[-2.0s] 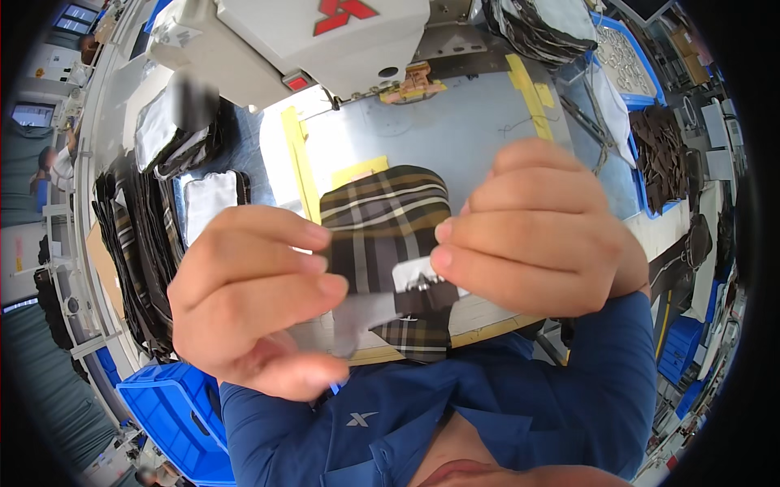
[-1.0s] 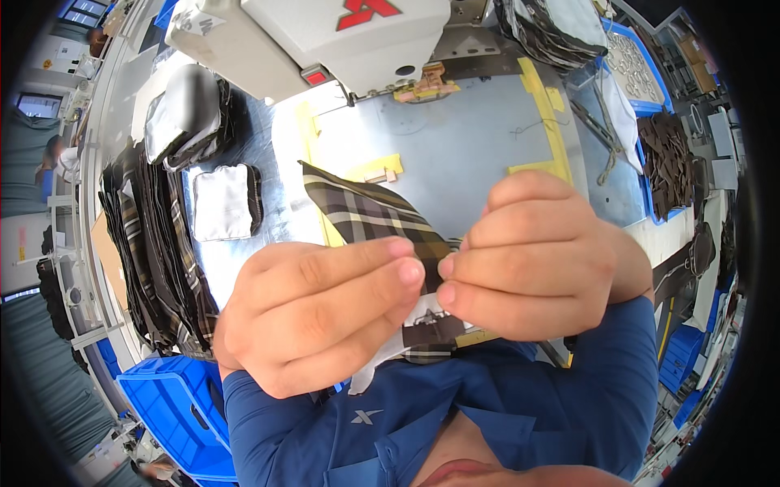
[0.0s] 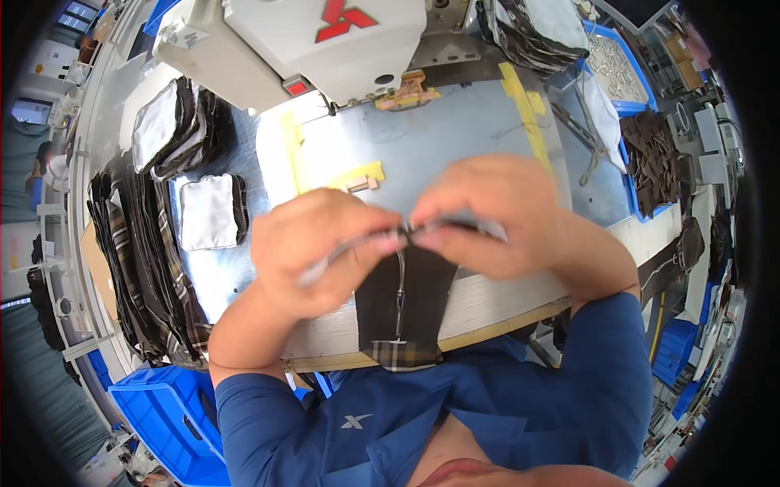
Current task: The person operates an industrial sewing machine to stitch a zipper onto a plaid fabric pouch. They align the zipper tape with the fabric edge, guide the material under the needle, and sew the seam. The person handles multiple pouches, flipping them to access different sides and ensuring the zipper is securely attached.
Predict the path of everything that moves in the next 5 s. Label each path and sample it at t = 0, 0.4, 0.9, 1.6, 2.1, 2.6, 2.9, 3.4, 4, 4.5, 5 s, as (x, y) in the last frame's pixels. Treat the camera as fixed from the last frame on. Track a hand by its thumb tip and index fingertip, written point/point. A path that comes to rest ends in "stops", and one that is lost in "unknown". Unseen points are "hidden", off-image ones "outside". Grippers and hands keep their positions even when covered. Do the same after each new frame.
dark zipper panel with plaid fabric: (403, 290) (440, 230) (442, 226) (443, 214) (444, 213) (444, 213) (433, 217) (437, 225) (444, 225) (445, 215) (444, 215)
small brown fabric tab: hidden hidden hidden hidden hidden hidden hidden hidden (431, 115) (418, 126) (419, 126)
left hand: (393, 232)/(387, 214) (407, 195)/(379, 133) (437, 216)/(416, 131) (436, 223)/(421, 138) (437, 224)/(421, 134) (433, 224)/(418, 137) (426, 219)/(410, 135) (426, 213)/(411, 132) (435, 223)/(433, 168) (439, 233)/(432, 172) (438, 234)/(433, 170)
right hand: (422, 234)/(418, 212) (428, 120)/(437, 104) (424, 115)/(442, 105) (429, 174)/(427, 134) (429, 177)/(426, 135) (428, 179)/(426, 135) (476, 138)/(484, 110) (634, 156)/(631, 143) (442, 118)/(438, 110) (438, 145)/(425, 129) (433, 139)/(423, 122)

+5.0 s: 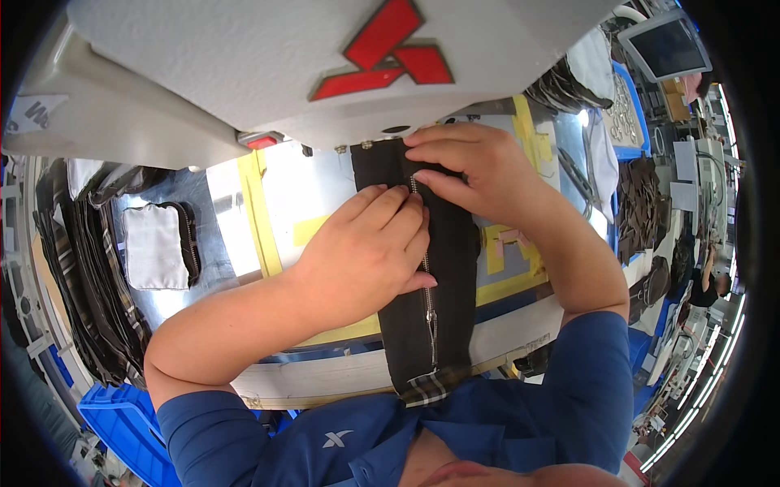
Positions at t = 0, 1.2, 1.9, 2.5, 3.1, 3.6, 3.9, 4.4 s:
dark zipper panel with plaid fabric: (428, 270) (425, 268) (424, 271) (421, 265) (412, 269) (421, 268) (416, 268) (423, 264)
left hand: (418, 286)/(420, 217) (404, 249)/(398, 169) (416, 246)/(397, 163) (413, 250)/(390, 170) (410, 249)/(381, 170) (397, 237)/(396, 165) (394, 234)/(391, 169) (407, 244)/(406, 195)
right hand: (424, 177)/(414, 155) (434, 185)/(421, 164) (428, 173)/(423, 165) (428, 178)/(413, 158) (422, 190)/(411, 168) (460, 178)/(456, 159) (618, 117)/(621, 116) (626, 114)/(630, 112)

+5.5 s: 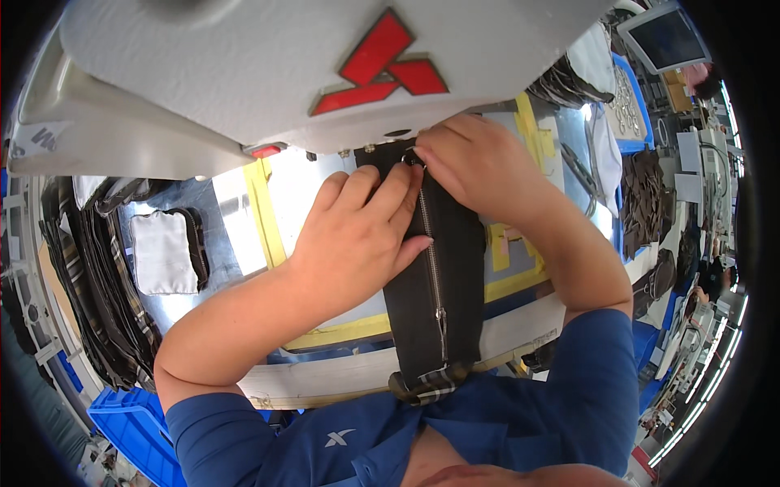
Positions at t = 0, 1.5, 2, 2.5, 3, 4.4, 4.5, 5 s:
dark zipper panel with plaid fabric: (433, 265) (432, 258) (431, 260) (404, 262) (402, 264) (405, 279) stops
left hand: (412, 245)/(412, 176) (411, 241)/(403, 169) (409, 231)/(402, 164) (389, 211)/(370, 158) (385, 217)/(368, 163) (414, 266)/(365, 153) (413, 264)/(363, 151) (407, 256)/(365, 150)
right hand: (427, 162)/(428, 149) (441, 174)/(423, 147) (436, 167)/(420, 143) (405, 165)/(393, 147) (404, 168)/(393, 150) (389, 223)/(391, 147) stops

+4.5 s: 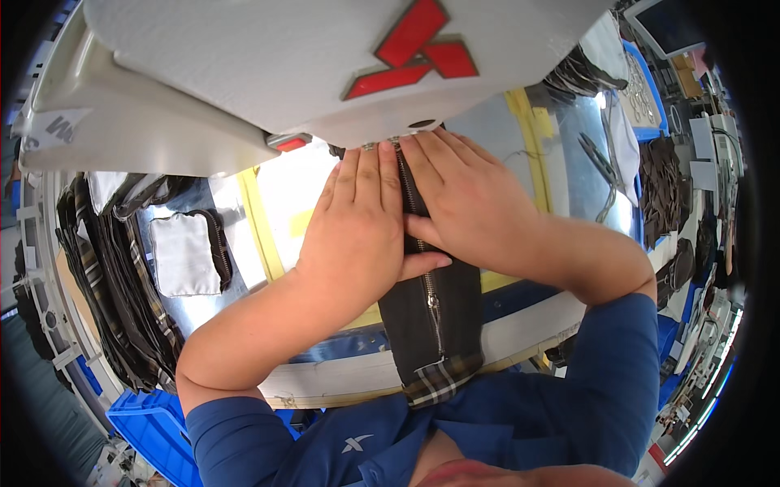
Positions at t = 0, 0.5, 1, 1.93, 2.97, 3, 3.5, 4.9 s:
white-lined square fabric piece: (189, 253) (189, 253) (189, 253) (247, 266) (417, 271) (420, 274) (421, 282) (419, 289)
left hand: (436, 259)/(384, 147) (431, 251)/(385, 146) (430, 253)/(388, 145) (231, 251)/(234, 233) (364, 222)/(369, 211) (367, 224)/(374, 215) (384, 238)/(385, 219) (391, 239)/(388, 232)
right hand: (411, 218)/(411, 140) (408, 220)/(412, 141) (407, 218)/(413, 142) (405, 282)/(390, 176) (437, 220)/(429, 206) (436, 222)/(428, 209) (425, 235)/(424, 222) (425, 231)/(425, 223)

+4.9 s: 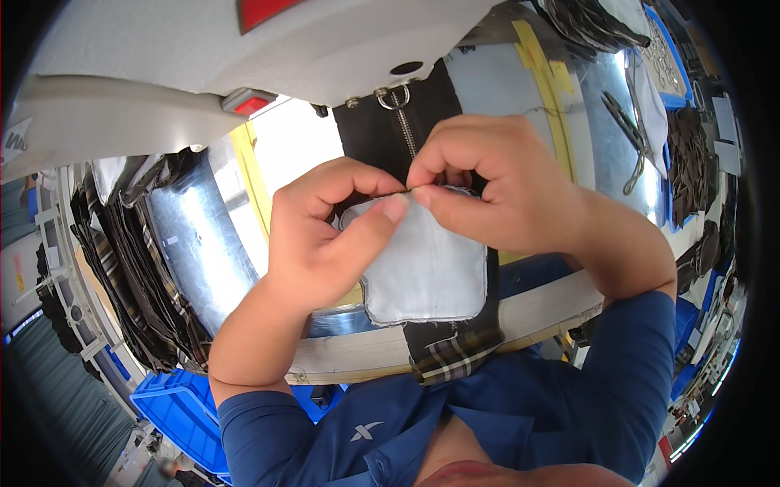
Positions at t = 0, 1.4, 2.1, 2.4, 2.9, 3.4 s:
white-lined square fabric piece: (423, 262) (411, 164) (399, 151) (405, 154) (416, 156) (423, 155)
left hand: (393, 206)/(391, 198) (341, 114)/(330, 92) (341, 100)/(327, 80) (344, 103)/(328, 83) (354, 104)/(340, 81) (353, 107)/(340, 80)
right hand: (429, 196)/(429, 187) (406, 79)/(425, 77) (404, 73)/(416, 69) (401, 76)/(410, 67) (414, 71)/(431, 66) (419, 68)/(439, 70)

